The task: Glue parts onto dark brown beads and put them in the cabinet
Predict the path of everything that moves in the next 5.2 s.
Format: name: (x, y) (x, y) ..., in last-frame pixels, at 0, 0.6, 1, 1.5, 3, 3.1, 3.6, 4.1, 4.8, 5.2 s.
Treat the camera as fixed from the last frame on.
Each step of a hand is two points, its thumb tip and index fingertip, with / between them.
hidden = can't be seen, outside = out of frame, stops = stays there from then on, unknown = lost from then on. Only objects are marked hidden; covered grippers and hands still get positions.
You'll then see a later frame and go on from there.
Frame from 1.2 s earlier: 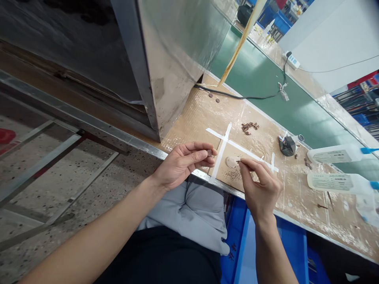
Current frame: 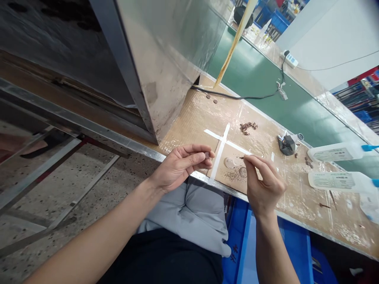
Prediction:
dark brown flat bead: (207, 155) (217, 157) stops
small brown and gold part: (242, 158) (246, 163) (231, 159) (245, 169) (238, 161) (233, 159) (222, 157) (221, 158) stops
left hand: (208, 157)/(211, 151) (217, 158)/(218, 154) (217, 161)/(215, 156) (218, 160)/(215, 155) (215, 158)/(215, 156) (215, 158)/(214, 157) (216, 158)/(214, 158) (216, 158)/(214, 157) (218, 157)/(216, 157) (219, 157)/(218, 158)
right hand: (250, 162)/(245, 159) (253, 166)/(254, 164) (236, 162)/(236, 160) (251, 173)/(249, 170) (244, 165)/(245, 162) (239, 163)/(239, 159) (229, 160)/(229, 156) (227, 160)/(226, 157) stops

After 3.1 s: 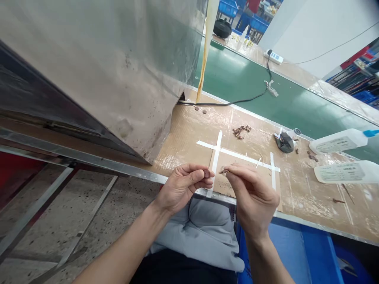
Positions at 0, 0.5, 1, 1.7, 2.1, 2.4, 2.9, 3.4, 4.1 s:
dark brown flat bead: (207, 174) (207, 172) (206, 173) (208, 173) (209, 173) (210, 174) (211, 175) (211, 182) (214, 182)
small brown and gold part: (224, 171) (213, 171) (211, 172) (213, 172) (213, 173) (213, 173) (216, 174) (217, 181) (219, 181)
left hand: (206, 173)/(206, 171) (206, 173)/(206, 171) (206, 173)/(206, 170) (208, 172)/(209, 170) (209, 171)/(210, 171) (210, 172)/(211, 172) (209, 167)/(214, 169) (207, 185)/(215, 198) (207, 187)/(210, 200)
right hand: (230, 174)/(229, 172) (220, 173)/(218, 170) (218, 173)/(216, 170) (219, 174)/(218, 172) (220, 174)/(218, 173) (220, 175)/(216, 174) (221, 176)/(221, 173) (223, 184)/(222, 181) (225, 186)/(225, 182)

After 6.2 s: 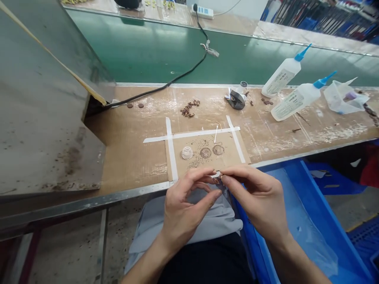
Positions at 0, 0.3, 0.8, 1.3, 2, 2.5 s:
dark brown flat bead: (216, 177) (212, 181) (211, 182) stops
left hand: (220, 190)/(214, 171) (212, 191)/(210, 180) (210, 184)/(213, 181) (213, 186)/(216, 184) (214, 193)/(212, 183) (209, 191)/(211, 180)
right hand: (224, 179)/(221, 176) (218, 180)/(213, 178) (215, 174)/(215, 181) (216, 175)/(218, 182) (220, 183)/(215, 180) (219, 185)/(216, 179)

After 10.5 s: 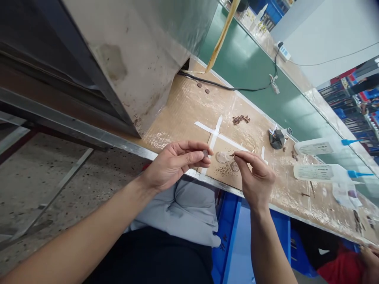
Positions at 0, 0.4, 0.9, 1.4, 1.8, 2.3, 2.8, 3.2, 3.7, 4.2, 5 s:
dark brown flat bead: (205, 153) (205, 154) (205, 153) (205, 154) (204, 154) (204, 154) (208, 155) (211, 158) stops
small brown and gold part: (232, 155) (229, 156) (230, 157) (228, 156) (232, 153) (229, 152) (252, 153) (235, 165) (234, 167) (230, 158) (217, 157)
right hand: (239, 158)/(235, 156) (237, 158)/(232, 157) (238, 158)/(233, 156) (236, 159)/(231, 157) (239, 156)/(234, 154) (238, 155)/(231, 153) (257, 158)/(257, 154) (243, 168)/(237, 166) (240, 172)/(236, 168) (233, 163)/(235, 158) (222, 161)/(223, 156)

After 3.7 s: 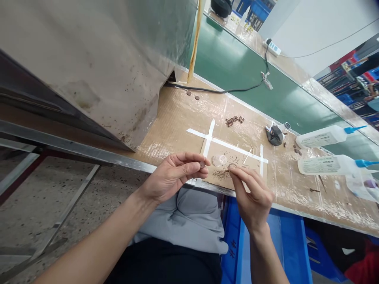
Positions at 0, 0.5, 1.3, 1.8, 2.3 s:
small brown and gold part: (228, 170) (219, 163) (207, 163) (206, 164) (208, 165)
right hand: (235, 174)/(229, 171) (223, 167)/(223, 163) (212, 166)/(212, 162) (212, 167)/(211, 164) (215, 169)/(212, 166)

